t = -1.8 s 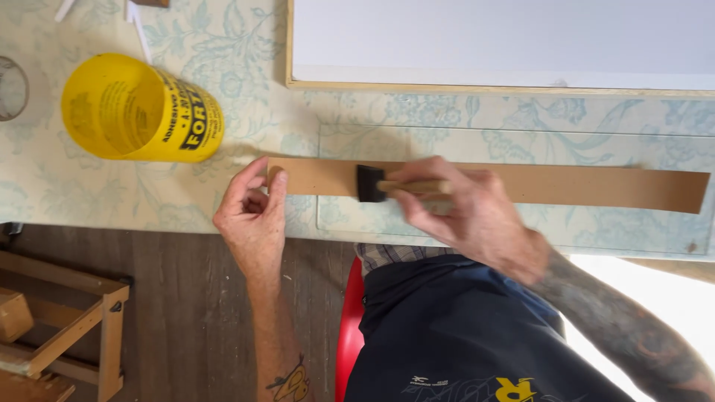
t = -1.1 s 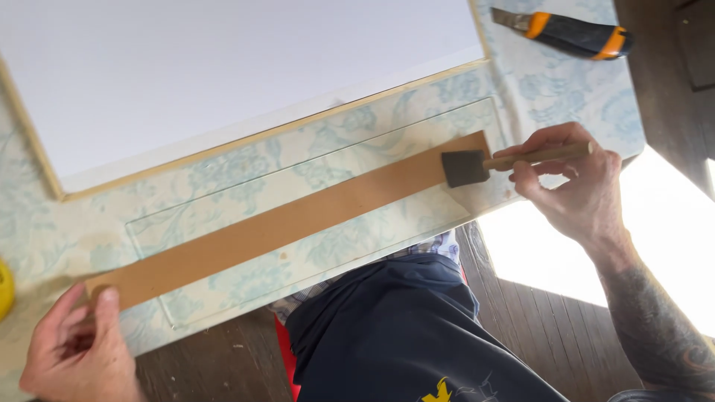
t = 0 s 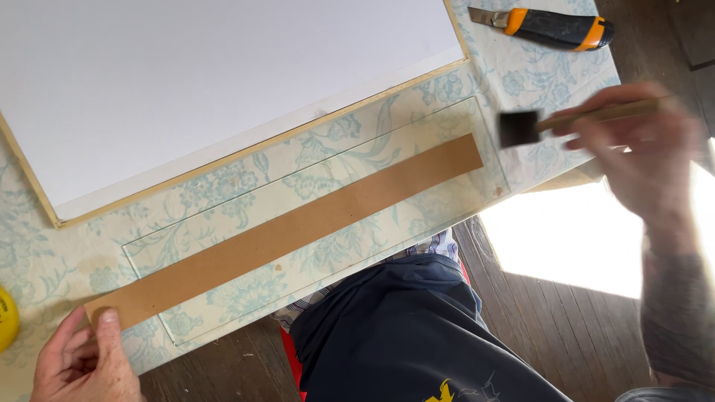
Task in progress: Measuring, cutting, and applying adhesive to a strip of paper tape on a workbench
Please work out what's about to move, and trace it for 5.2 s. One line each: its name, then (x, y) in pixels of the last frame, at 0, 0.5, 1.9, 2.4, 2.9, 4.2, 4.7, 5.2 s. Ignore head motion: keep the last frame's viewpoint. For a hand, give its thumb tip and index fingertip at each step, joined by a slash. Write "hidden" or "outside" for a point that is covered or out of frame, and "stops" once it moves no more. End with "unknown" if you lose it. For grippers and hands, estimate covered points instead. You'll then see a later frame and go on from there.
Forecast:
brown paper tape strip: (294, 229) (294, 228) (342, 211) (368, 198) (396, 169) (337, 216) (333, 215) (300, 229)
black foam brush with wooden handle: (572, 118) (538, 106) (511, 102) (492, 90) (475, 80) (108, 302) (117, 304) outside
left hand: (109, 308)/(77, 308) (112, 307)/(79, 304) (137, 307)/(120, 303) (147, 306)/(143, 269) (336, 278)/(304, 256) (349, 251)/(291, 221) (348, 249)/(289, 220) (303, 249)/(296, 240)
right hand: (574, 120)/(588, 108) (494, 196)/(529, 140) (508, 171)/(495, 131) unknown

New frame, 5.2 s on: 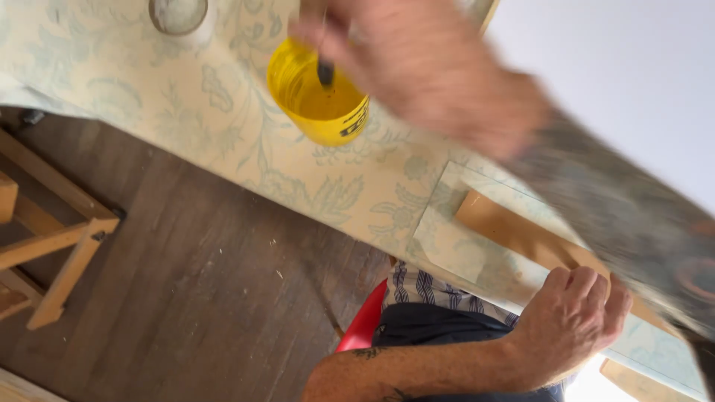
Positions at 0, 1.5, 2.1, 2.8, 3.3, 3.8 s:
brown paper tape strip: (614, 285) (661, 300) (650, 303) (707, 305) (688, 226) (660, 191)
black foam brush with wooden handle: (327, 56) hidden hidden (333, 100) stops
left hand: (589, 296)/(602, 288) (617, 288)/(635, 275) (602, 277)/(621, 270) (487, 213)/(523, 169) (472, 143)/(469, 85) (465, 105)/(472, 60)
right hand: (303, 38)/(307, 42) outside outside unknown

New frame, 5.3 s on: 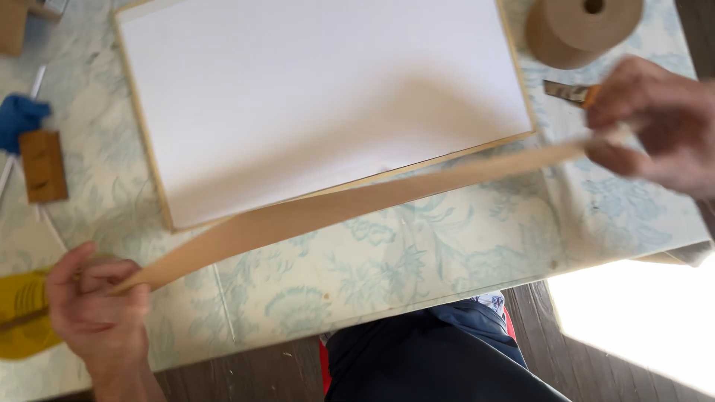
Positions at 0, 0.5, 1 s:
brown paper tape strip: (369, 199) (389, 279) (393, 272)
left hand: (146, 284)/(89, 249) (198, 328)/(198, 301) (219, 310)/(236, 294)
right hand: (587, 153)/(597, 135) (582, 231)/(591, 223) (572, 225)/(558, 218)

